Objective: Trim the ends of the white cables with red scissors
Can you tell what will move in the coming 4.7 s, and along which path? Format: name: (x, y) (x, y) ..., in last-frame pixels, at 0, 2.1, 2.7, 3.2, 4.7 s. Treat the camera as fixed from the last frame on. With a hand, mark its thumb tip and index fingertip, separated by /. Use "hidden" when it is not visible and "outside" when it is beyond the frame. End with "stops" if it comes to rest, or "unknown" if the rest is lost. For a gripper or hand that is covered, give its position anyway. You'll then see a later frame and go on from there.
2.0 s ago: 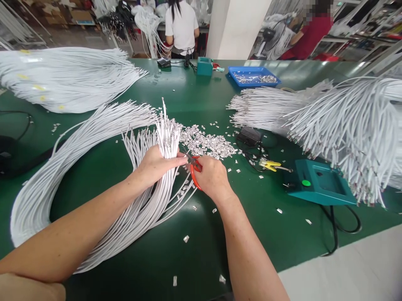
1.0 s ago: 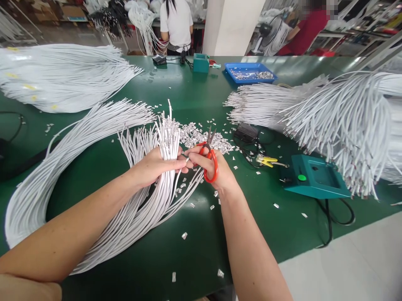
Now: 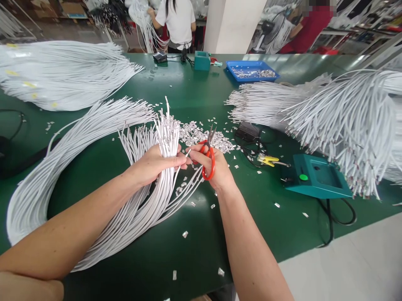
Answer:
red-handled scissors: (208, 155) (211, 154) (211, 154) (199, 160) (194, 163)
right hand: (189, 152)/(187, 151) (195, 144)/(195, 145) (191, 147)/(192, 148) (189, 156)/(195, 163) (192, 160)/(198, 168)

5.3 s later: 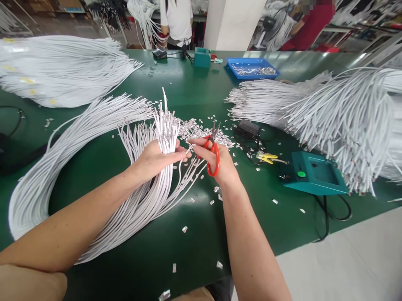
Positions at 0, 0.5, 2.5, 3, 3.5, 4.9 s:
red-handled scissors: (212, 150) (209, 153) (220, 149) (202, 153) (225, 146) (202, 157)
right hand: (195, 145)/(190, 143) (191, 148)/(193, 157) (206, 138)/(205, 148) (186, 145)/(189, 154) (214, 137)/(211, 139) (185, 151)/(191, 159)

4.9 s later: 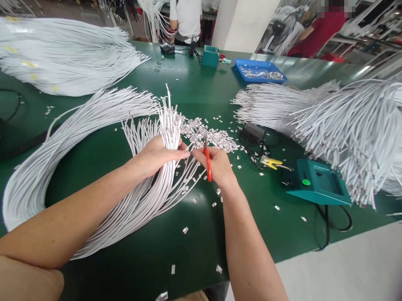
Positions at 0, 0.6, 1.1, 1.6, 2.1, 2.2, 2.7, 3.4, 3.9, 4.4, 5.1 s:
red-handled scissors: (207, 158) (198, 163) (198, 163) (200, 162) (200, 163) (204, 164) (216, 153) (215, 150) (226, 151) (221, 153) (200, 160)
curved bundle of white cables: (158, 190) (159, 189) (159, 190) (159, 190) (159, 189) (158, 189) (161, 192) (159, 191) (162, 195) (164, 199) (159, 192)
left hand: (190, 155)/(183, 150) (188, 154)/(182, 150) (189, 154)/(183, 150) (189, 154)/(184, 152) (191, 152)/(185, 151) (191, 152)/(185, 151) (194, 156)/(185, 151) (192, 154)/(185, 150) (194, 160)/(188, 154) (198, 164)/(196, 155) (192, 152)/(187, 147)
right hand: (191, 151)/(196, 159) (193, 161)/(201, 170) (196, 160)/(202, 169) (197, 159)/(202, 167) (196, 162)/(205, 171) (197, 161)/(206, 170) (196, 149)/(190, 152) (200, 142)/(200, 152) (215, 138)/(212, 146) (202, 146)/(201, 148) (196, 158)/(203, 167)

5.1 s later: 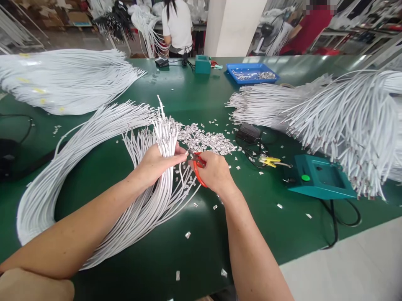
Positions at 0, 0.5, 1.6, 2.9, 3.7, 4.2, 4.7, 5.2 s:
red-handled scissors: (197, 164) (197, 164) (208, 155) (202, 159) (210, 154) (204, 164) (200, 168) (199, 167)
right hand: (193, 162)/(200, 170) (195, 161)/(200, 170) (190, 152)/(191, 157) (188, 151)/(189, 155) (192, 150)/(194, 153) (193, 159)/(201, 166) (194, 166)/(206, 173) (198, 166)/(203, 173)

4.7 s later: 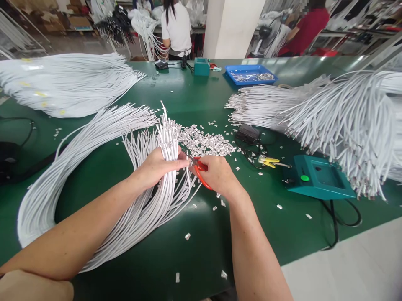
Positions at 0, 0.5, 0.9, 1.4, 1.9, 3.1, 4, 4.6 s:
red-handled scissors: (200, 169) (199, 168) (198, 168) (197, 169) (212, 156) (200, 162) (202, 159) (210, 156)
left hand: (190, 163)/(184, 159) (188, 161)/(185, 158) (187, 160)/(183, 158) (186, 159)/(181, 158) (190, 161)/(182, 159) (185, 160)/(181, 149) (191, 171)/(190, 170) (190, 160)/(185, 158)
right hand: (194, 167)/(205, 174) (198, 167)/(202, 175) (197, 165)/(201, 173) (195, 167)/(199, 174) (193, 155)/(188, 154) (195, 160)/(199, 165) (191, 153)/(189, 154) (192, 149)/(196, 155)

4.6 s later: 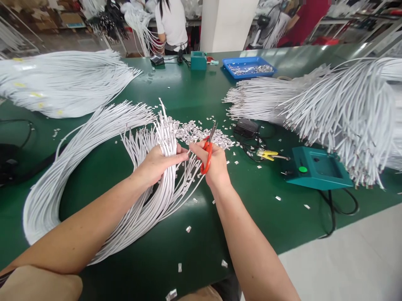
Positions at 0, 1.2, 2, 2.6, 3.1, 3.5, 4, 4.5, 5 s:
red-handled scissors: (207, 150) (198, 160) (196, 160) (213, 150) (210, 151) (208, 150) (210, 150) (200, 156) (197, 161)
left hand: (188, 155)/(183, 154) (188, 154)/(185, 148) (185, 154)/(183, 149) (187, 160)/(188, 156) (187, 158)/(184, 154) (188, 157)/(183, 153) (185, 159)/(183, 149) (187, 153)/(182, 148) (185, 150)/(178, 146)
right hand: (189, 144)/(194, 150) (190, 157)/(203, 166) (194, 157)/(199, 165) (195, 148)/(189, 145) (190, 148)/(196, 157) (192, 142)/(193, 150) (199, 142)/(197, 144) (189, 150)/(188, 156) (192, 158)/(201, 164)

